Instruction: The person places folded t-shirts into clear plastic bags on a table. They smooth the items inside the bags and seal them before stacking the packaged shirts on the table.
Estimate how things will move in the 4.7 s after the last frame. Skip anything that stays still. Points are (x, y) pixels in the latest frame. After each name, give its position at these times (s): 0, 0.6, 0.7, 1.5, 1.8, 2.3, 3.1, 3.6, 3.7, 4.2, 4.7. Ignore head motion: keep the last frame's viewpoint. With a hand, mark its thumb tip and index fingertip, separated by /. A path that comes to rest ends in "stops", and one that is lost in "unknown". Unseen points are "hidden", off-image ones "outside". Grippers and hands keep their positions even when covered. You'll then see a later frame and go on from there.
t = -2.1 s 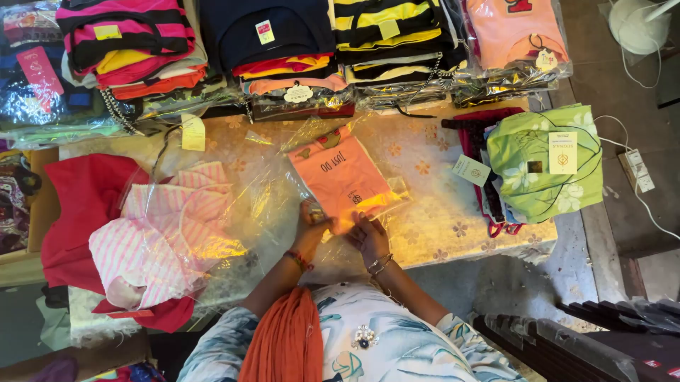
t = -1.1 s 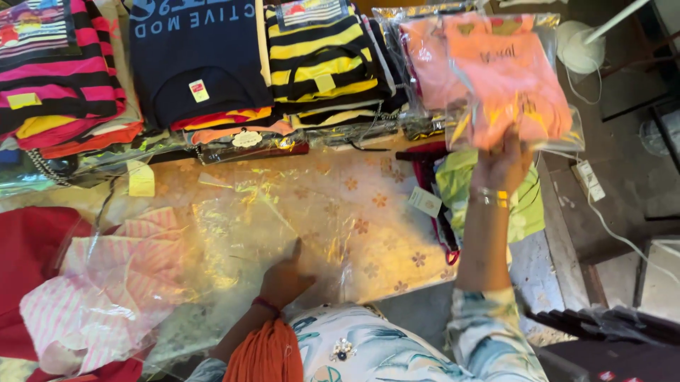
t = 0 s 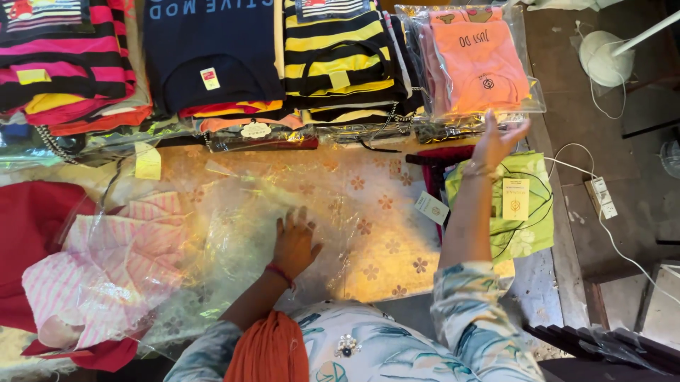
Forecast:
yellow and black striped t-shirt: (335, 45) (335, 45) (340, 33) (394, 52) (337, 178) (288, 226) (298, 239) (290, 243) (292, 239) (323, 223) (349, 222)
clear plastic bag: (292, 233) (292, 233) (292, 233) (292, 233) (292, 233) (292, 233) (292, 233) (292, 233) (292, 233) (292, 233) (268, 224)
left hand: (320, 246)/(310, 223) (311, 269)/(316, 240) (310, 269)/(316, 240) (317, 258)/(319, 233) (297, 246)/(295, 233) (293, 255)/(299, 237) (282, 247)/(279, 233) (275, 264)/(264, 243) (279, 259)/(262, 240) (300, 300)/(294, 265) (289, 260)/(275, 255)
right hand: (489, 112)/(510, 113) (316, 84)/(310, 45) (325, 67)/(324, 46) (441, 12)/(444, 20) (366, 154)/(364, 144) (301, 208)/(298, 199) (325, 243)/(332, 227) (307, 253)/(323, 225) (304, 257)/(318, 229) (317, 244)/(329, 226) (345, 247)/(353, 230)

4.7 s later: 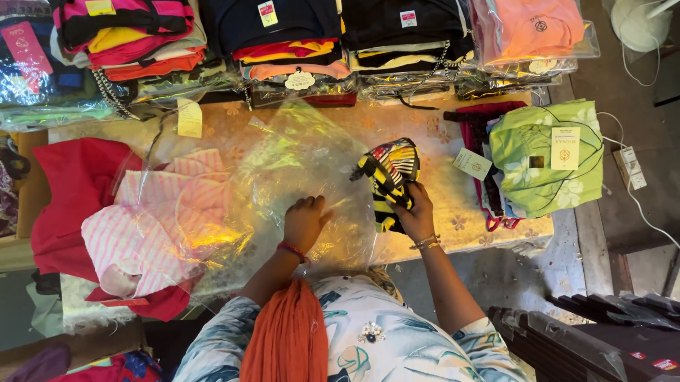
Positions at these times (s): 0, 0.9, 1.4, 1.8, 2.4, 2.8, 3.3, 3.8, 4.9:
yellow and black striped t-shirt: (391, 180) (368, 229) (358, 237) (359, 229) (374, 213) (353, 187) (314, 173) (323, 186) (333, 174)
clear plastic bag: (310, 180) (316, 176) (319, 184) (317, 177) (323, 193) (327, 198) (327, 191) (322, 192) (334, 186)
left hand: (334, 213)/(320, 208) (346, 205)/(339, 205) (343, 203)/(339, 200) (344, 206)/(342, 203) (364, 216)/(362, 211) (390, 237)/(397, 225) (375, 236)/(376, 210) (294, 194)/(278, 186) (345, 190)/(336, 154)
right hand: (391, 201)/(400, 184) (399, 251)/(393, 228) (386, 254)/(374, 236) (387, 246)/(377, 226) (383, 227)/(379, 211) (367, 222)/(366, 209) (338, 202)/(339, 174) (349, 221)/(349, 197) (343, 231)/(337, 208)

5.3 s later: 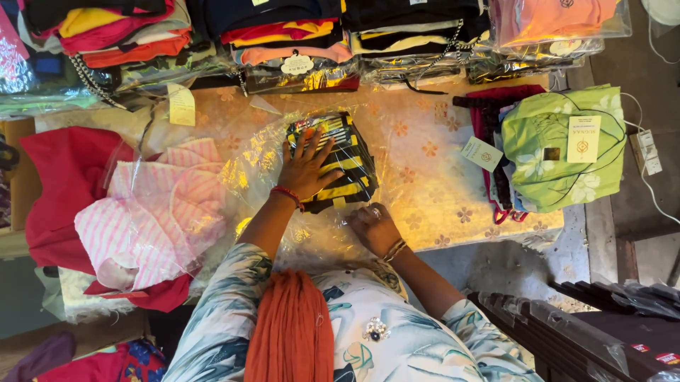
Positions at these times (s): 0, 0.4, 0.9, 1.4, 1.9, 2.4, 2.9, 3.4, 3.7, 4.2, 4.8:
yellow and black striped t-shirt: (331, 161) (333, 162) (331, 157) (331, 157) (331, 157) (330, 163) (331, 166) (331, 169) (331, 170) (330, 160) (328, 147)
clear plastic bag: (331, 180) (335, 184) (336, 178) (333, 176) (334, 178) (334, 166) (335, 172) (333, 175) (333, 176) (331, 163) (330, 149)
left hand: (342, 175)/(330, 139) (338, 175)/(329, 140) (315, 235)/(304, 216) (300, 228)/(297, 220) (297, 233)/(308, 206) (296, 216)/(300, 211) (294, 211)/(300, 223) (294, 223)/(292, 221) (293, 227)/(295, 223) (287, 196)/(284, 193) (291, 184)/(285, 182)
right hand: (359, 229)/(350, 219) (376, 260)/(370, 247) (386, 202)/(393, 185) (377, 204)/(383, 183) (406, 194)/(390, 181) (390, 192)/(387, 188) (403, 173)/(390, 176) (381, 213)/(388, 201) (388, 201)/(389, 198) (391, 192)/(389, 184) (392, 160)/(395, 156)

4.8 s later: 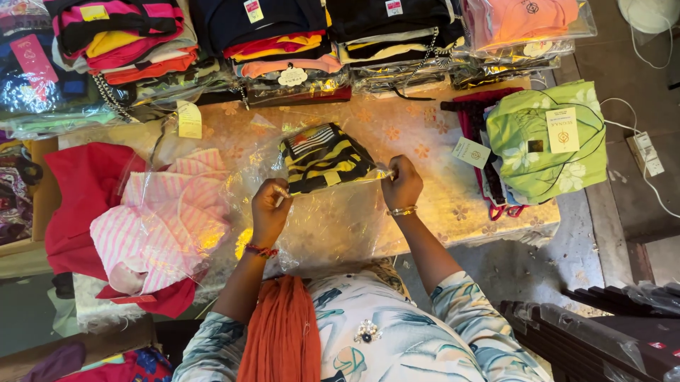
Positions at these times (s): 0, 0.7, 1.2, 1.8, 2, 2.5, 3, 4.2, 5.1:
yellow and black striped t-shirt: (325, 159) (321, 165) (315, 181) (322, 182) (321, 176) (324, 176) (324, 180) (331, 184) outside
clear plastic bag: (327, 161) (323, 166) (317, 181) (324, 181) (327, 176) (329, 174) (329, 179) (333, 182) outside
left hand: (292, 196)/(285, 194) (291, 210)/(285, 211) (281, 208)/(266, 195) (289, 210)/(274, 180) (329, 197)/(318, 168) (340, 205)/(335, 175) (319, 191)/(313, 168) (311, 229)/(301, 204) (335, 237)/(322, 211)
right hand: (387, 170)/(390, 165) (388, 165)/(373, 164) (355, 208)/(367, 162) (368, 192)/(370, 169) (340, 185)/(339, 159) (331, 186)/(336, 158) (350, 208)/(348, 200) (350, 204)/(352, 203) outside

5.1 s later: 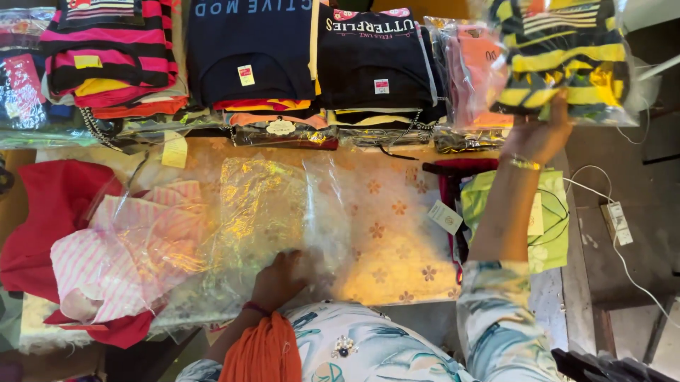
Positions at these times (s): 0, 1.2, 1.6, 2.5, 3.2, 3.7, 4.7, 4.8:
yellow and black striped t-shirt: (563, 55) (519, 73) stops
clear plastic bag: (565, 62) (519, 78) stops
black Butterflies t-shirt: (374, 57) (374, 57) (381, 47) (443, 39) (322, 174) (308, 227) (349, 227) (353, 232)
clear plastic bag: (285, 218) (285, 218) (285, 218) (285, 218) (285, 218) (285, 218) (274, 229) (277, 225)
left hand: (309, 280)/(300, 253) (330, 273)/(325, 233) (325, 271)/(323, 235) (329, 270)/(325, 238) (302, 238)/(312, 228) (286, 240)/(284, 233) (279, 272)/(277, 261) (279, 257)/(275, 256)
right hand: (559, 97)/(558, 85) (359, 111)/(372, 73) (378, 61)/(381, 69) outside (366, 189)/(374, 193) (339, 232)/(348, 221) (347, 240)/(356, 236) (352, 245)/(360, 243)

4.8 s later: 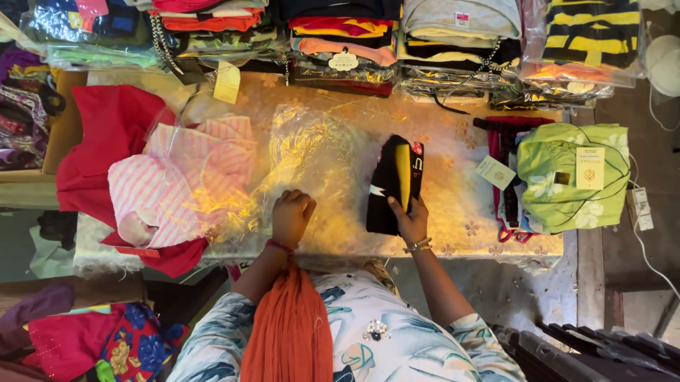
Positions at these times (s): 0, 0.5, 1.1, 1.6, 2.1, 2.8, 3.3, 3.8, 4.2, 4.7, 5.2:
black Butterflies t-shirt: (395, 185) (407, 197) (345, 182) (347, 170) (333, 151) (316, 152) (319, 152) (328, 156) (327, 154) stops
clear plastic bag: (316, 172) (320, 154) (330, 173) (335, 178) (333, 167) (319, 166) (323, 163) (334, 166) (335, 164) (337, 167) (337, 160)
left hand: (315, 204)/(311, 203) (322, 177)/(323, 174) (345, 204)/(343, 195) (332, 236)/(334, 197) (362, 230)/(365, 196) (293, 245)/(291, 242) (321, 220)/(331, 203) (319, 247)/(309, 247) (320, 228)/(325, 215) (342, 222)/(347, 195) (297, 197)/(281, 174)
right hand: (391, 199)/(397, 199) (402, 211)/(406, 210) (368, 220)/(365, 208) (351, 189)/(360, 182) (342, 179)/(345, 164) (339, 174)/(338, 156) (342, 172)/(340, 154) (344, 187)/(347, 164) (344, 181)/(357, 154) (370, 198)/(369, 189) (352, 212)/(357, 209)

